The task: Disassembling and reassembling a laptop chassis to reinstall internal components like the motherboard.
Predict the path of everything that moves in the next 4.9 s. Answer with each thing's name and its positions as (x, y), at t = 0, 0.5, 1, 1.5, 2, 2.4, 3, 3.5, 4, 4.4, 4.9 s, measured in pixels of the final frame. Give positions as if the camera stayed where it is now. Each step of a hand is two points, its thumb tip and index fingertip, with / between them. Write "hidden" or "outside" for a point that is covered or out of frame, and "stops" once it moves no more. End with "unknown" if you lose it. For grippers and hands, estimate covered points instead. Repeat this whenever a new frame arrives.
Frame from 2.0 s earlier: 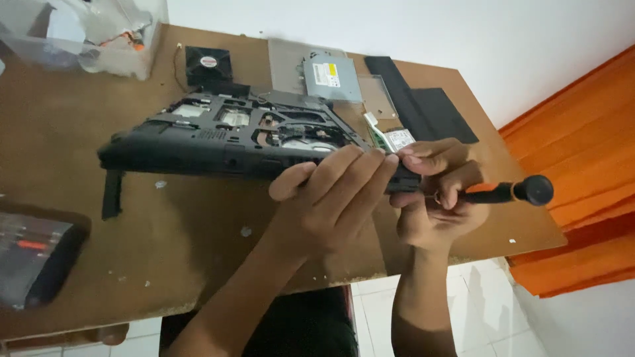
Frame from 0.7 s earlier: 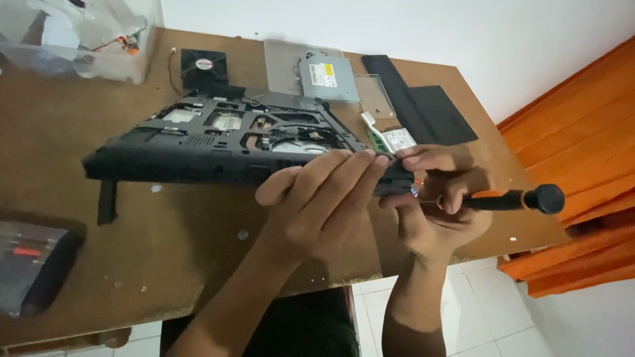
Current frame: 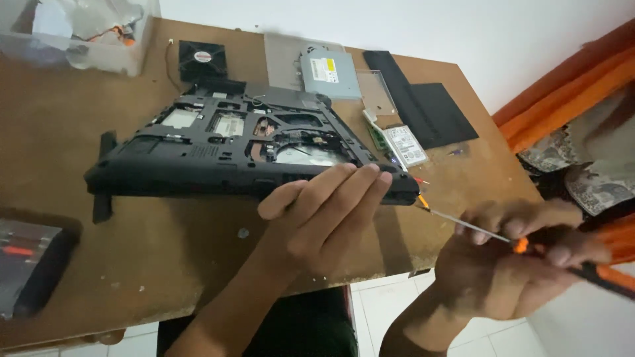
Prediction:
black laptop chassis: (250, 149) (242, 144) (258, 141) (288, 138) (286, 138) (293, 130) (314, 138) (318, 137) (319, 134) (313, 131) (305, 131)
orange and black screwdriver: (566, 261) (532, 271) (524, 298) (524, 268) (526, 223) (522, 247) (520, 265) (487, 275) (562, 254) (562, 235) (551, 254)
left hand: (376, 196)/(384, 179) (372, 196)/(380, 179) (382, 194)/(386, 180) (382, 201)/(388, 189) (374, 204)/(381, 188) (382, 186)/(391, 182) (390, 220)/(391, 187) (383, 225)/(386, 193) (390, 218)/(394, 188) (387, 207)/(392, 186) (386, 200)/(393, 187)
right hand: (559, 256)/(547, 247) (535, 283)/(503, 256) (475, 263)/(448, 246) (520, 258)/(493, 260) (522, 213)/(499, 218) (531, 255)/(524, 249) (513, 259)/(516, 268) (471, 248)/(470, 253) (549, 235)/(522, 243) (548, 231)/(534, 233) (532, 245)/(529, 243)

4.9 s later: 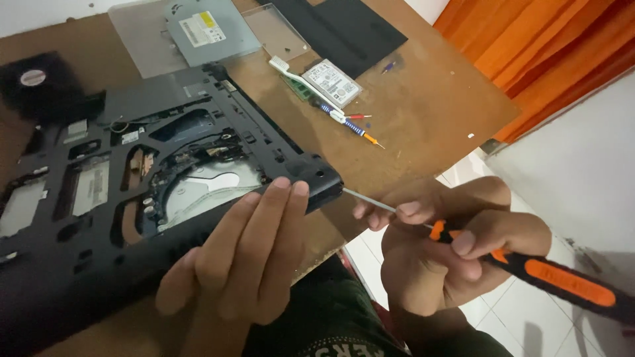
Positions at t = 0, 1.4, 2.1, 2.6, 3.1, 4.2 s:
black laptop chassis: (139, 188) (133, 195) (135, 196) (125, 195) (109, 196) (107, 209)
orange and black screwdriver: (486, 250) (524, 220) (411, 165) (418, 177) (408, 189) (476, 194)
left hand: (291, 223)/(300, 189) (285, 206)/(296, 186) (282, 201)/(296, 187) (286, 209)/(291, 185) (284, 220)/(259, 185) (276, 209)/(256, 187)
right hand: (462, 249)/(461, 233) (512, 234)/(499, 216) (324, 189)/(374, 182) (328, 191)/(376, 194) (361, 185)/(367, 195) (454, 217)/(473, 191)

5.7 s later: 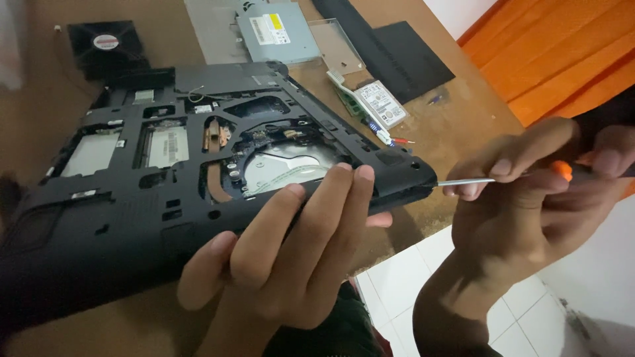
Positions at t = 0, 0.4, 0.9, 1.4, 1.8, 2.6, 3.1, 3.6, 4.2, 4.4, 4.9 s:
black laptop chassis: (208, 169) (213, 167) (208, 169) (206, 173) (209, 173) (209, 172) (207, 170) (210, 169) (212, 170) (220, 168) (230, 177)
orange and black screwdriver: (585, 169) (574, 214) (584, 252) (591, 243) (592, 222) (575, 269) (553, 272) (603, 282) (533, 205) (533, 208) (550, 197)
left hand: (388, 217)/(360, 179) (395, 211)/(357, 168) (381, 209)/(362, 176) (366, 193)/(353, 178) (361, 198)/(357, 176) (392, 213)/(351, 174) (392, 216)/(352, 173) (389, 214)/(351, 177) (386, 215)/(356, 183) (393, 228)/(356, 180) (363, 192)/(359, 176)
right hand: (553, 167)/(577, 161) (539, 199)/(562, 204) (533, 216)/(576, 247) (537, 224)/(592, 245) (537, 205)/(584, 216) (516, 229)/(576, 269) (510, 250)/(549, 272) (581, 280)/(573, 287) (444, 200)/(480, 205) (492, 220)/(480, 204) (406, 203)/(487, 195)

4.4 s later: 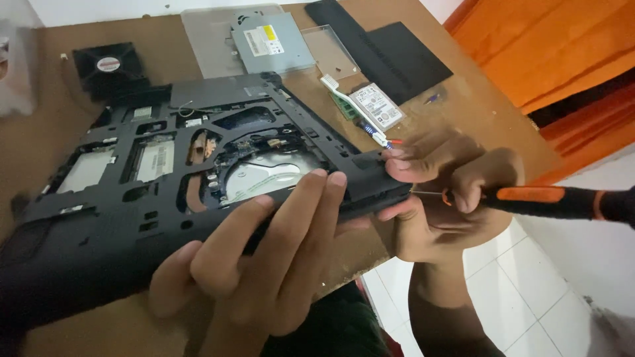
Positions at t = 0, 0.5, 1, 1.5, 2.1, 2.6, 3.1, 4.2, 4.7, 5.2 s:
black laptop chassis: (198, 174) (207, 181) (220, 185) (213, 188) (210, 185) (217, 190) (219, 190) (192, 190) stops
orange and black screwdriver: (501, 198) (517, 187) (569, 250) (544, 262) (554, 203) (569, 184) (573, 226) (554, 258) (529, 304) (529, 240)
left hand: (370, 225)/(333, 180) (338, 190)/(333, 175) (339, 184)/(330, 163) (338, 182)/(330, 171) (345, 185)/(327, 174) (337, 189)/(330, 177) (339, 184)/(327, 169) (343, 195)/(327, 187) (370, 217)/(329, 188) (362, 209)/(330, 193)
right hand: (458, 211)/(455, 197) (380, 200)/(459, 188) (542, 245)/(578, 245) (513, 228)/(549, 252) (524, 200)/(551, 198) (544, 186)/(566, 178) (551, 221)/(574, 223) (518, 231)/(558, 252) (529, 315)/(495, 261) (564, 238)/(575, 215)

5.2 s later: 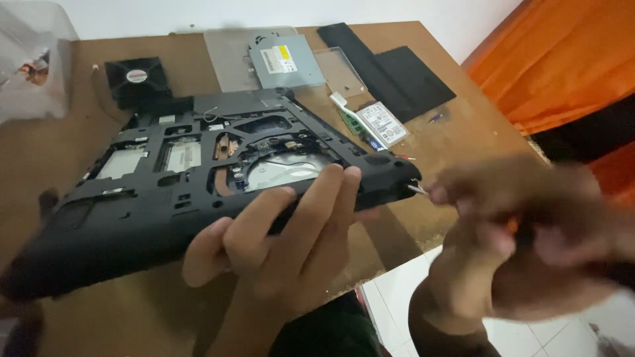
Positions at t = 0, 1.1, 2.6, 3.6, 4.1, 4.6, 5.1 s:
black laptop chassis: (226, 174) (219, 177) (224, 174) (222, 173) (243, 184) (242, 190) (239, 192)
orange and black screwdriver: (531, 238) (527, 272) (494, 202) (496, 227) (493, 263) (437, 238) (410, 251)
left hand: (376, 196)/(348, 180) (357, 198)/(348, 185) (362, 221)/(351, 191) (350, 239)/(343, 210) (350, 253)/(348, 238) (335, 277)/(336, 271) (338, 288)/(336, 283)
right hand: (564, 236)/(573, 213) (477, 271)/(531, 269) (399, 205)/(450, 204) (395, 221)/(449, 225) (435, 237)/(432, 249) (378, 269)/(409, 262) (375, 266)/(399, 268)

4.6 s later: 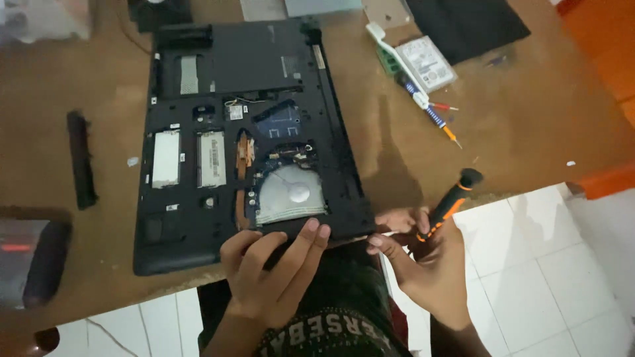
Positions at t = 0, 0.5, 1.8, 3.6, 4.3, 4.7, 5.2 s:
black laptop chassis: (248, 147) (247, 147) (150, 95) (159, 96) (242, 83) (203, 102) (139, 166)
orange and black screwdriver: (439, 216) (409, 225) (398, 60) (443, 85) (404, 39) (369, 56) (325, 130)
left hand: (324, 238)/(325, 233) (328, 248)/(327, 243) (260, 164)/(301, 127) unknown
right hand: (373, 237)/(404, 235) (370, 234)/(395, 239) (318, 142)/(347, 18) (392, 146)/(339, 39) (385, 82)/(403, 25) (362, 73)/(365, 28) (300, 135)/(282, 115)

